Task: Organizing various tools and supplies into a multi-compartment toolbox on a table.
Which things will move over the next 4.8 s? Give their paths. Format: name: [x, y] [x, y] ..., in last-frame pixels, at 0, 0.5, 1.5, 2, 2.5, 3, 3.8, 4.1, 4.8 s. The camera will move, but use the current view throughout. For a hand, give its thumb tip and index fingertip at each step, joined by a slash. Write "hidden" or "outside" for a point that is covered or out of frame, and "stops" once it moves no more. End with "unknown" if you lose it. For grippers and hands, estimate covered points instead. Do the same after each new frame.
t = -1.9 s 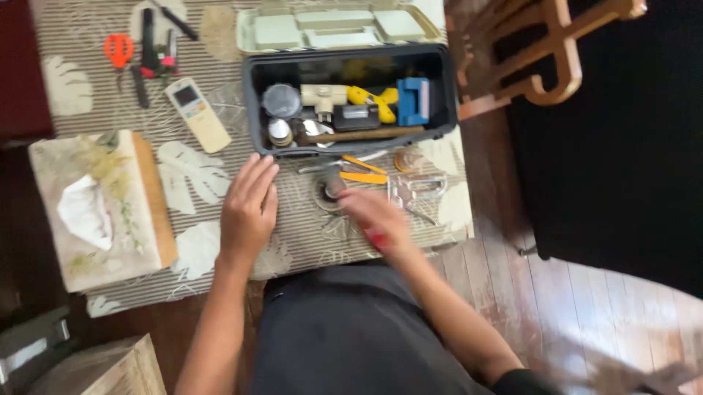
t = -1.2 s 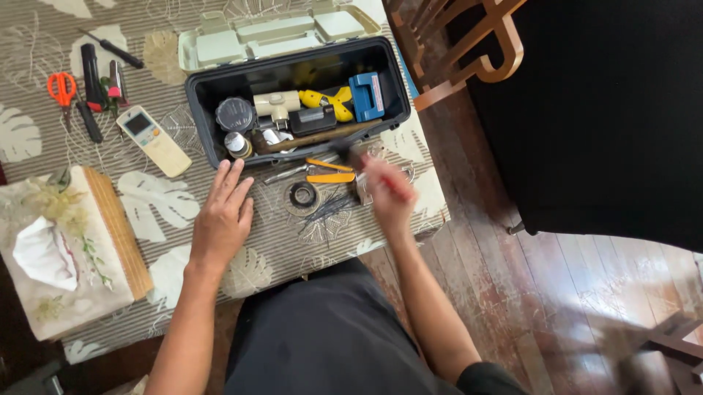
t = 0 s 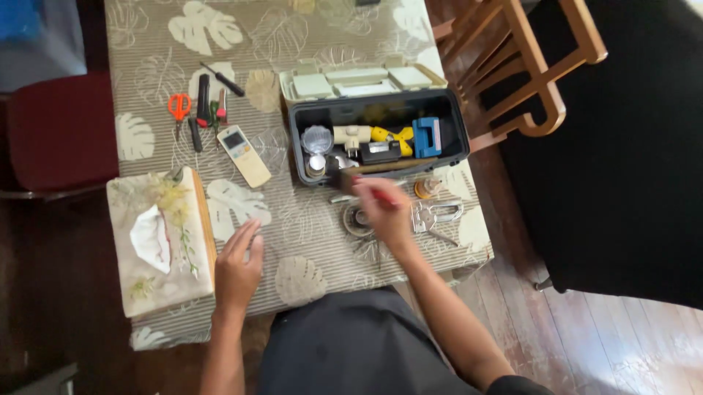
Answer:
red-handled paintbrush: [367, 189] [421, 132] [408, 33] [457, 18] [462, 29] [507, 58] [477, 67] [500, 116] [461, 205]
toolbox with pale green lid and clear cover: [377, 132] [377, 132] [373, 112] [372, 116] [375, 117] [375, 124] [387, 88] [400, 98] [385, 120]
crumpled white tissue: hidden hidden [408, 44] hidden hidden hidden [472, 49] [497, 105] hidden
left hand: [258, 238]/[256, 221] [267, 210]/[267, 199] [278, 79]/[285, 80] [283, 75]/[288, 79] [273, 114]/[276, 113] [279, 75]/[289, 81] [298, 49]/[277, 27] [325, 104]/[292, 74] [334, 184]/[318, 164]
right hand: [361, 190]/[363, 184] [417, 134]/[418, 128] [404, 35]/[402, 32] [447, 18]/[450, 13] [456, 27]/[459, 22] [509, 39]/[496, 54] [496, 23]/[466, 35] [513, 72]/[496, 81] [453, 180]/[453, 179]

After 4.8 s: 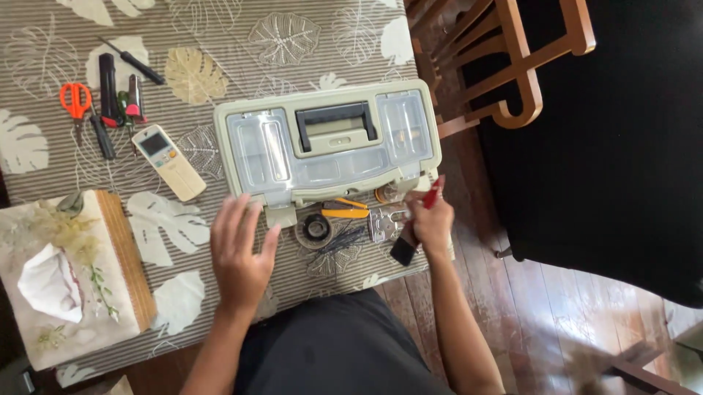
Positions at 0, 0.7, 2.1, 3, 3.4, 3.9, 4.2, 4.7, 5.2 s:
red-handled paintbrush: [418, 222] [398, 172] [505, 162] [416, 65] [343, 123] [267, 123] [252, 110] [252, 92] [254, 84]
toolbox with pale green lid and clear cover: [328, 145] [334, 150] [338, 143] [333, 137] [338, 123] stops
crumpled white tissue: hidden hidden [491, 150] [398, 158] [353, 162] hidden hidden hidden hidden
left hand: [270, 225]/[249, 206] [284, 212]/[280, 175] [253, 100]/[248, 84] [224, 81]/[227, 67] [220, 112]/[214, 92] [227, 203]/[220, 190] [232, 216]/[224, 200] stops
right hand: [410, 196]/[412, 191] [403, 186]/[402, 132] [491, 118]/[487, 143] [417, 80]/[412, 78] [346, 130]/[339, 116] [277, 139]/[253, 121] [251, 124]/[228, 110] [256, 101]/[249, 93] [254, 89]/[257, 83]

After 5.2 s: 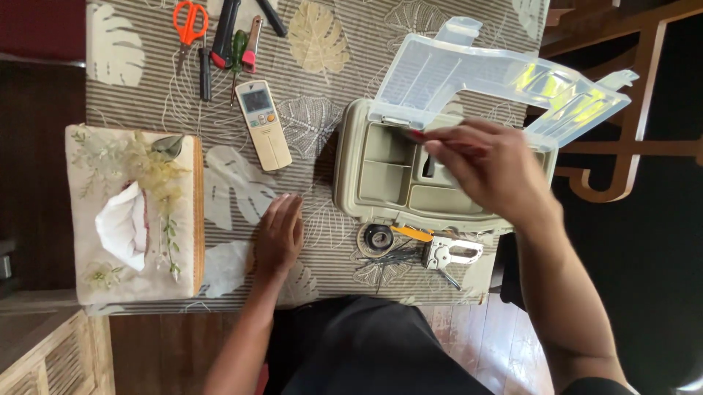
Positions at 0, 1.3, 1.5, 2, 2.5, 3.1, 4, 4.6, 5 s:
red-handled paintbrush: [428, 140] [440, 211] [442, 200] [514, 265] [331, 263] [451, 256] [536, 246] [494, 240] [458, 239]
crumpled white tissue: hidden [430, 243] [448, 256] [496, 292] [340, 282] hidden hidden hidden [465, 273]
left hand: [298, 215]/[298, 197] [301, 215]/[301, 199] [301, 215]/[302, 200] [303, 219]/[304, 204] [313, 284]/[315, 252] [290, 261]/[293, 247] [301, 265]/[305, 253] [297, 262]/[299, 247] [294, 256]/[296, 241]
right hand: [431, 149]/[428, 136] [437, 211]/[434, 203] [440, 197]/[442, 190] [520, 266]/[518, 259] [340, 263]/[337, 268] [463, 281]/[455, 263] [527, 256]/[513, 247] [492, 250]/[489, 242] [457, 243]/[448, 232]

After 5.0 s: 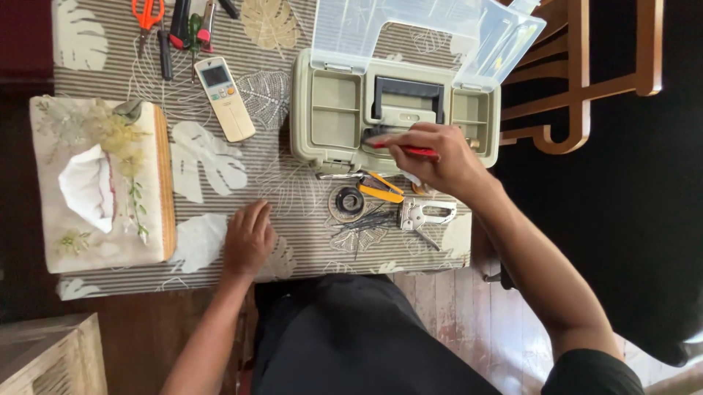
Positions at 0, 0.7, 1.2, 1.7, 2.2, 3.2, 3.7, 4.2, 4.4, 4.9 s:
red-handled paintbrush: [400, 147] [475, 115] [469, 126] [487, 139] [460, 147] [468, 239] [419, 207] stops
toolbox with pale green lid and clear cover: [395, 112] [396, 117] [393, 126] [395, 118] [394, 129] stops
crumpled white tissue: [411, 177] [488, 148] [486, 161] [485, 174] [482, 209] [477, 261] [431, 230] [412, 265] [413, 263] hidden
bundle of black cable ties: [369, 221] [369, 221] [369, 221] [369, 221] [369, 221] [369, 221] [369, 221] [375, 227] [370, 226] [348, 218]
left hand: [268, 221]/[267, 205] [344, 172]/[348, 156] [345, 178]/[345, 164] [341, 182]/[345, 162] [439, 310]/[451, 305] [354, 232]/[357, 216] [342, 241]/[348, 230] [368, 236]/[362, 232] [358, 236]/[355, 233] [351, 225]/[340, 231]
right hand: [399, 150]/[389, 142] [464, 120]/[457, 123] [472, 139]/[464, 135] [477, 143]/[472, 136] [450, 143]/[446, 137] [484, 235]/[474, 237] [444, 208]/[435, 217] [418, 240]/[410, 245] [420, 239]/[412, 244] [376, 235]/[376, 232]

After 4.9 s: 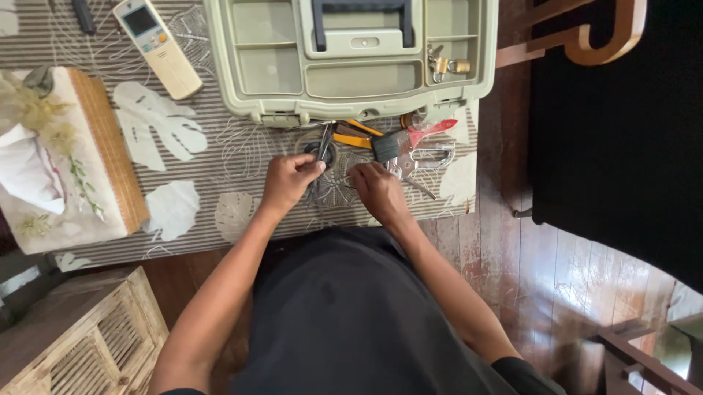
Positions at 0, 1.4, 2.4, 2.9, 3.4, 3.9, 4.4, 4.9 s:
bundle of black cable ties: [323, 157] [337, 152] [307, 158] [313, 153] [313, 124] [297, 126] [298, 128] [307, 102]
left hand: [323, 165]/[314, 172] [337, 156]/[342, 143] [303, 161]/[307, 151] [308, 154]/[312, 144] [313, 122]/[317, 115] [293, 121]/[298, 112] [294, 122]/[297, 114] [307, 100]/[313, 93]
right hand: [355, 175]/[355, 170] [347, 170]/[350, 152] [376, 76]/[374, 69] [382, 97]/[377, 83] [339, 167]/[340, 145] [378, 86]/[368, 76] [411, 49]/[407, 31] [328, 138]/[333, 115]

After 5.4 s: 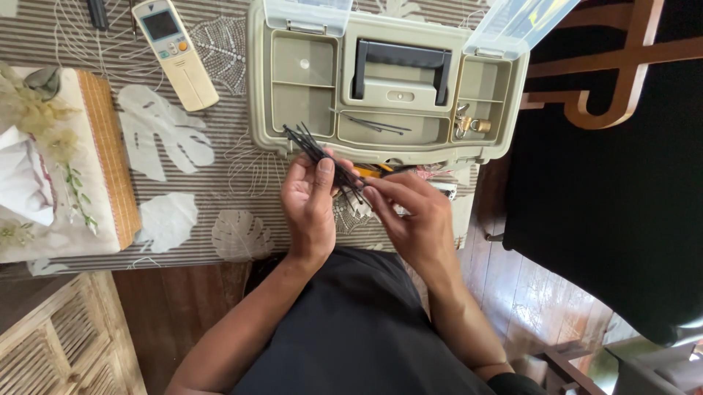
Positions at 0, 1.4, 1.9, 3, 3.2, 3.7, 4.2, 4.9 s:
bundle of black cable ties: [326, 161] [325, 173] [328, 180] [311, 158] [316, 145] [325, 148] [326, 170] [293, 177]
left hand: [326, 161]/[332, 152] [328, 173]/[334, 166] [326, 176]/[329, 167] [319, 165]/[321, 156] [324, 153]/[327, 146] [328, 150]/[333, 143] [330, 171]/[336, 164] [289, 174]/[294, 165]
right hand: [367, 191]/[368, 178] [398, 161]/[399, 150] [372, 225]/[372, 208] [446, 127]/[432, 112] [426, 127]/[411, 103] [376, 175]/[380, 156] [373, 205]/[378, 193] [427, 179]/[427, 169]

